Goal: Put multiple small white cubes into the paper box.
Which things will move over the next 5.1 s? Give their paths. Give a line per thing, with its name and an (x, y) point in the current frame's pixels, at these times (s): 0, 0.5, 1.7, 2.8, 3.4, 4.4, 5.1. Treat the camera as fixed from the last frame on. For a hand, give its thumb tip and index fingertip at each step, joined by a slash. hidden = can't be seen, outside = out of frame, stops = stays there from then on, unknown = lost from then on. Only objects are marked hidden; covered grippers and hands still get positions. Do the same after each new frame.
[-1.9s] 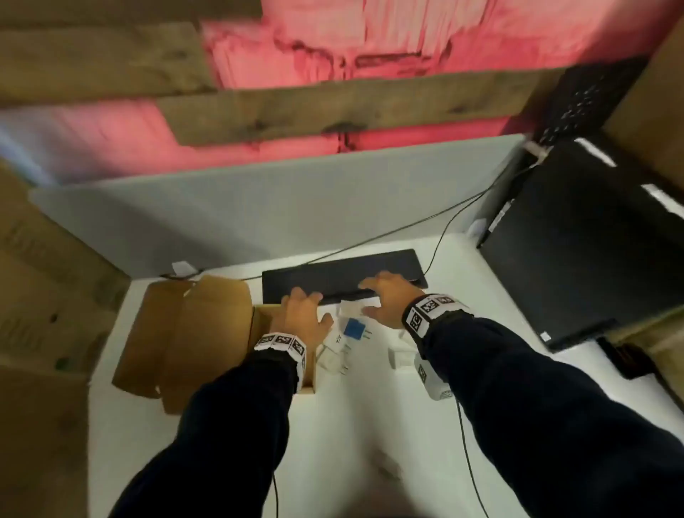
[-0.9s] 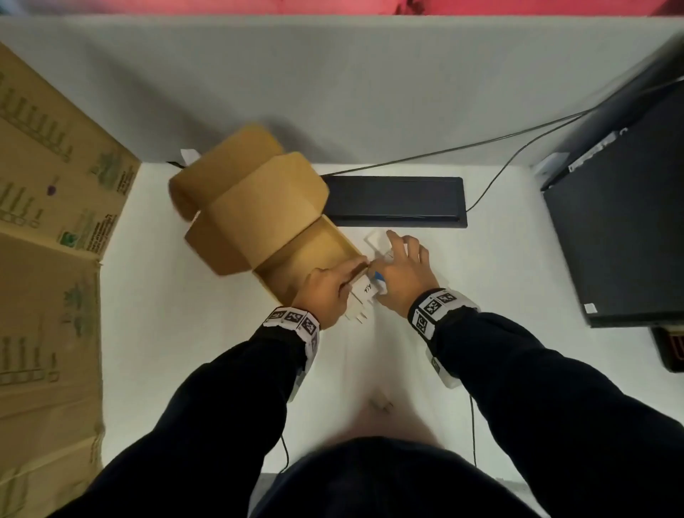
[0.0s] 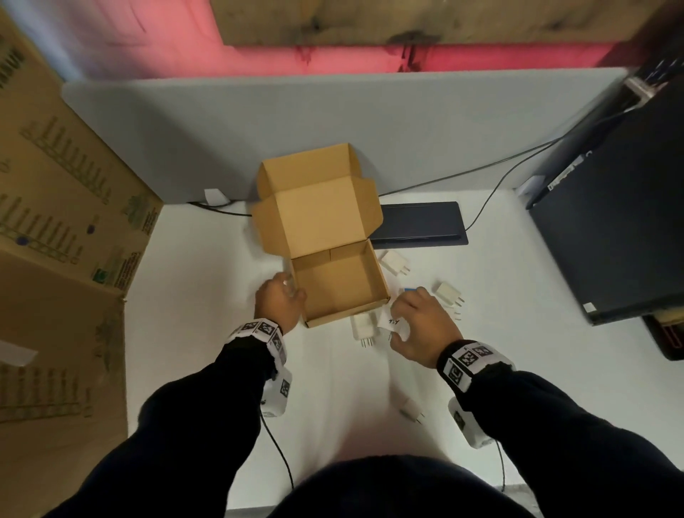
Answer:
brown cardboard box: (338, 278) (366, 288) (373, 305) (370, 284) stops
white charger with black marking: (394, 323) (352, 284) (340, 281) stops
white charger cube: (363, 327) (363, 327) hidden (345, 309) (342, 307) (349, 307) (349, 307)
blue charger cube: (407, 290) (407, 290) (407, 290) (407, 290) (407, 290) (435, 278) (365, 303)
left hand: (301, 290)/(289, 276) (334, 292)/(328, 263) (333, 308)/(337, 306) (335, 291)/(331, 284) (338, 290)/(330, 283) (347, 302)/(334, 292) (353, 298)/(335, 285)
right hand: (394, 336)/(395, 319) (361, 293)/(355, 284) (371, 380)/(375, 360) (347, 322)/(347, 310) (358, 313)/(344, 309) (427, 283)/(427, 271) (369, 297)/(367, 297)

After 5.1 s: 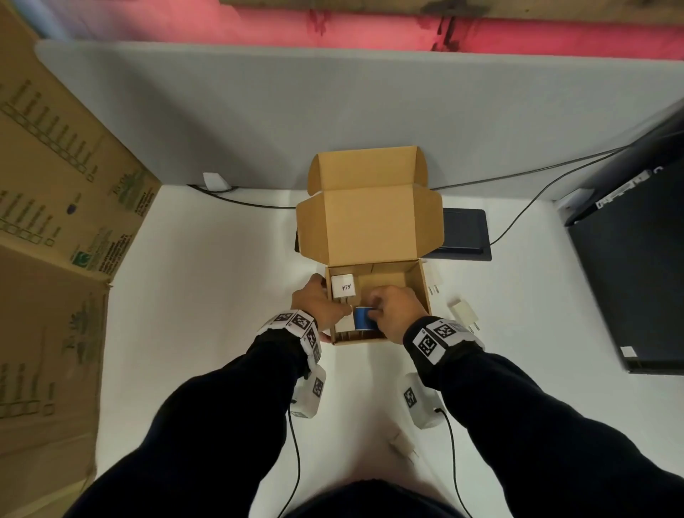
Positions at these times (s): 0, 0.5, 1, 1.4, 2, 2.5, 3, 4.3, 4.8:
off-white charger cube: (463, 312) (462, 312) (462, 312) (466, 279) (366, 285) stops
white charger cube: (432, 279) (432, 279) (432, 279) (432, 279) (432, 279) (432, 279) hidden (380, 310) (382, 313)
left hand: (352, 311)/(334, 292) (370, 313)/(329, 281) (367, 318)/(331, 279) (368, 316)/(334, 278) (367, 316)/(336, 279) (367, 315)/(337, 280) (363, 302)/(336, 286) (366, 307)/(332, 277) (366, 306)/(325, 283)
right hand: (369, 311)/(368, 310) (443, 275)/(442, 269) (457, 316)/(461, 301) (463, 277)/(463, 256) (371, 289)/(363, 277) (362, 283)/(370, 288) (418, 268)/(412, 267) (380, 318)/(380, 296) (423, 294)/(412, 280)

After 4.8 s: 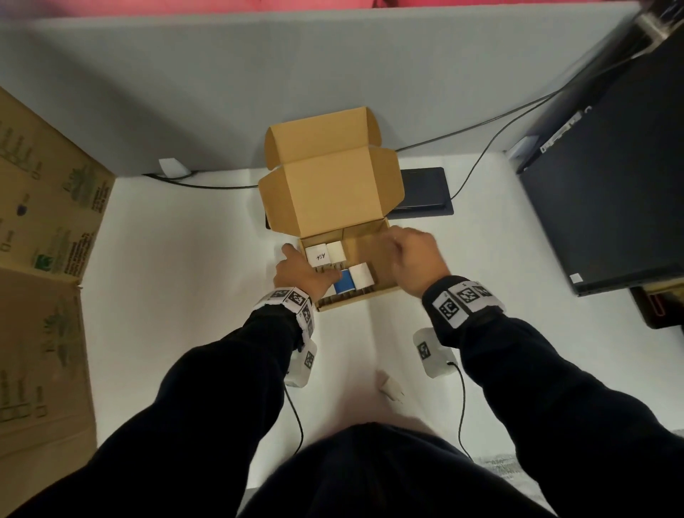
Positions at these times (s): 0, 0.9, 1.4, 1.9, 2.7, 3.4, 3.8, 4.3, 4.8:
white charger cube: hidden (365, 229) hidden hidden (377, 278) stops
small white charger cube: (391, 389) (391, 389) (391, 389) (391, 389) (373, 346) (355, 283) (346, 250) (344, 246) (356, 258)
left hand: (342, 270)/(301, 254) (354, 276)/(336, 258) (352, 276)/(339, 262) (350, 277)/(340, 263) (354, 285)/(353, 260) (351, 284)/(338, 258) (352, 283)/(335, 261) (346, 287)/(338, 261) (309, 292)/(302, 284)
right hand: (393, 250)/(382, 239) (357, 245)/(366, 222) (357, 264)/(362, 244) (363, 273)/(371, 263) (379, 362)/(376, 362) (360, 255)/(356, 251) (369, 266)/(359, 261) (361, 261)/(349, 251) (385, 274)/(379, 267)

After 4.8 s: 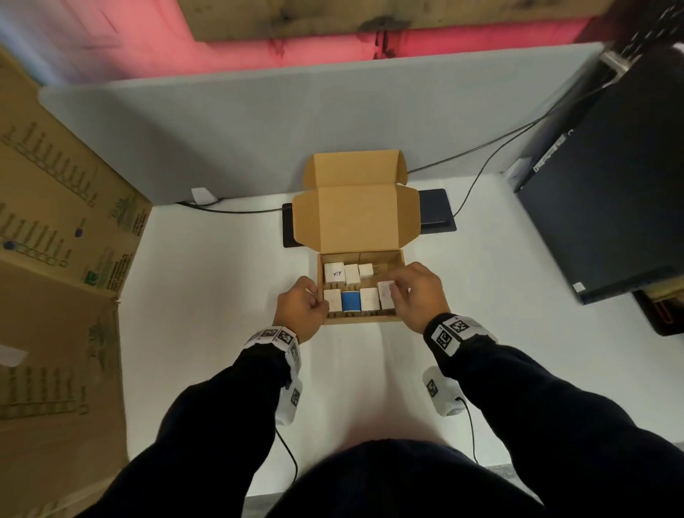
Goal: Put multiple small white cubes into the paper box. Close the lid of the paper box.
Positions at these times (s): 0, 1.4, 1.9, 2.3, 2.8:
brown cardboard box: (361, 284) (371, 307) (371, 305) (368, 272) (368, 257)
left hand: (323, 303)/(317, 295) (333, 342)/(325, 324) (334, 338)/(326, 323) (338, 314)/(339, 277) (339, 296)/(339, 273)
right hand: (393, 284)/(388, 277) (410, 337)/(414, 324) (413, 339)/(418, 328) (413, 304)/(396, 278) (410, 292)/(395, 268)

